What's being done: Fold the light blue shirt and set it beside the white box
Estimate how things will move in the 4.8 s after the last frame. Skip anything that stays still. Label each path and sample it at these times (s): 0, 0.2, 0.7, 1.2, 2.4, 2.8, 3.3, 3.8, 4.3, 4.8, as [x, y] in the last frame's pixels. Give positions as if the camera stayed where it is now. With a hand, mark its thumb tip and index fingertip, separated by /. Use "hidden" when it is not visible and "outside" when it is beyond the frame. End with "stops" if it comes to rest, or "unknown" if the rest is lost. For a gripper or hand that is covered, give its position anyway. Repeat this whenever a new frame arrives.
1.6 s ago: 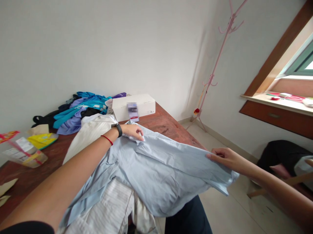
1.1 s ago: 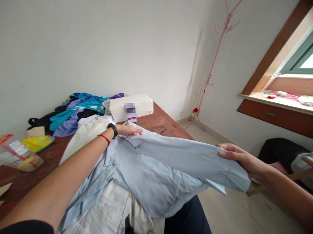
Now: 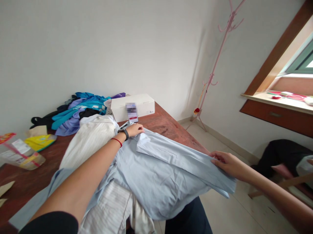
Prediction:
light blue shirt: [158, 170] [159, 171] [162, 170] [156, 170] [154, 168] [155, 169] [152, 170] stops
left hand: [145, 132]/[142, 133] [145, 130]/[144, 130] [145, 157]/[140, 143] [139, 153]/[139, 151] [139, 148]/[140, 140] [140, 155]/[137, 137] [144, 152]/[138, 152] [140, 151]/[140, 153] [140, 151]/[140, 154] [139, 155]/[141, 145]
right hand: [211, 160]/[209, 161] [212, 159]/[212, 164] [185, 148]/[188, 149] [142, 134]/[141, 135] [145, 129]/[147, 132] [146, 131]/[146, 133] [142, 134]/[143, 135] [144, 151]/[137, 142] [148, 148]/[139, 141] [152, 150]/[142, 147]

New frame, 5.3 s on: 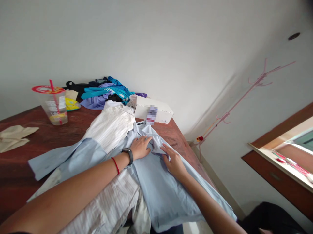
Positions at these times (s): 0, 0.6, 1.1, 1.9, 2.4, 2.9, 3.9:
left hand: [149, 148]/[152, 138] [151, 147]/[151, 138] [147, 143]/[153, 137] [152, 136]/[151, 132] [154, 135]/[152, 130] [152, 134]/[145, 133] [168, 158]/[162, 143]
right hand: [165, 155]/[159, 147] [160, 150]/[153, 146] [156, 158]/[152, 149] [172, 146]/[170, 147] [173, 147]/[171, 147] stops

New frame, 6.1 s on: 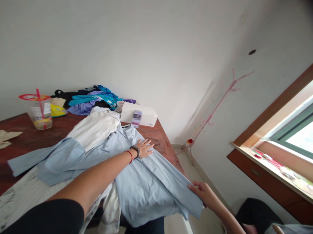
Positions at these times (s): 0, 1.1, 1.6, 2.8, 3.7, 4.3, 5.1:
light blue shirt: [146, 174] [140, 171] [139, 172] [137, 173] [135, 168] [136, 170] [136, 172]
left hand: [153, 152]/[154, 145] [123, 175]/[128, 163] [49, 168]/[48, 162] [59, 168]/[59, 166] [56, 169]/[58, 168] [56, 169]/[58, 168] [65, 167]/[66, 159]
right hand: [187, 185]/[189, 193] [161, 186]/[161, 170] stops

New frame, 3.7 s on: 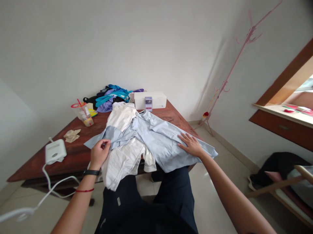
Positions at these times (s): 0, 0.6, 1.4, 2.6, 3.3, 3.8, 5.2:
left hand: [110, 142]/[110, 142] [110, 142]/[110, 143] [114, 141]/[112, 138] [115, 147]/[112, 141] [107, 138]/[104, 137] [82, 111]/[89, 109] [129, 133]/[133, 125]

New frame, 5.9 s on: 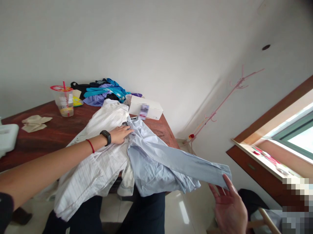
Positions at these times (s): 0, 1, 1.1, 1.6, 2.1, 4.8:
left hand: [122, 139]/[134, 131] [132, 121]/[129, 123] [132, 121]/[128, 123] [131, 121]/[128, 124] [132, 121]/[131, 124] [147, 179]/[150, 178]
right hand: [230, 184]/[225, 177] [211, 165]/[209, 160] [209, 164]/[207, 160] [165, 192]/[166, 197] [157, 190]/[158, 190] unknown

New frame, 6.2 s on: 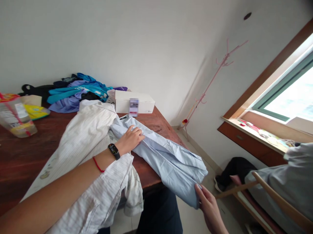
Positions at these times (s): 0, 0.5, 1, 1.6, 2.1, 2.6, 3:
left hand: [140, 140]/[142, 140] [137, 143]/[140, 135] [138, 142]/[135, 131] [132, 122]/[134, 122] [134, 123]/[134, 120] [136, 152]/[138, 146] [139, 135]/[132, 132]
right hand: [195, 186]/[194, 192] [197, 183]/[197, 187] [194, 180]/[196, 181] [202, 178]/[202, 182] [196, 171]/[199, 171] [184, 150]/[185, 148] [188, 142]/[193, 145]

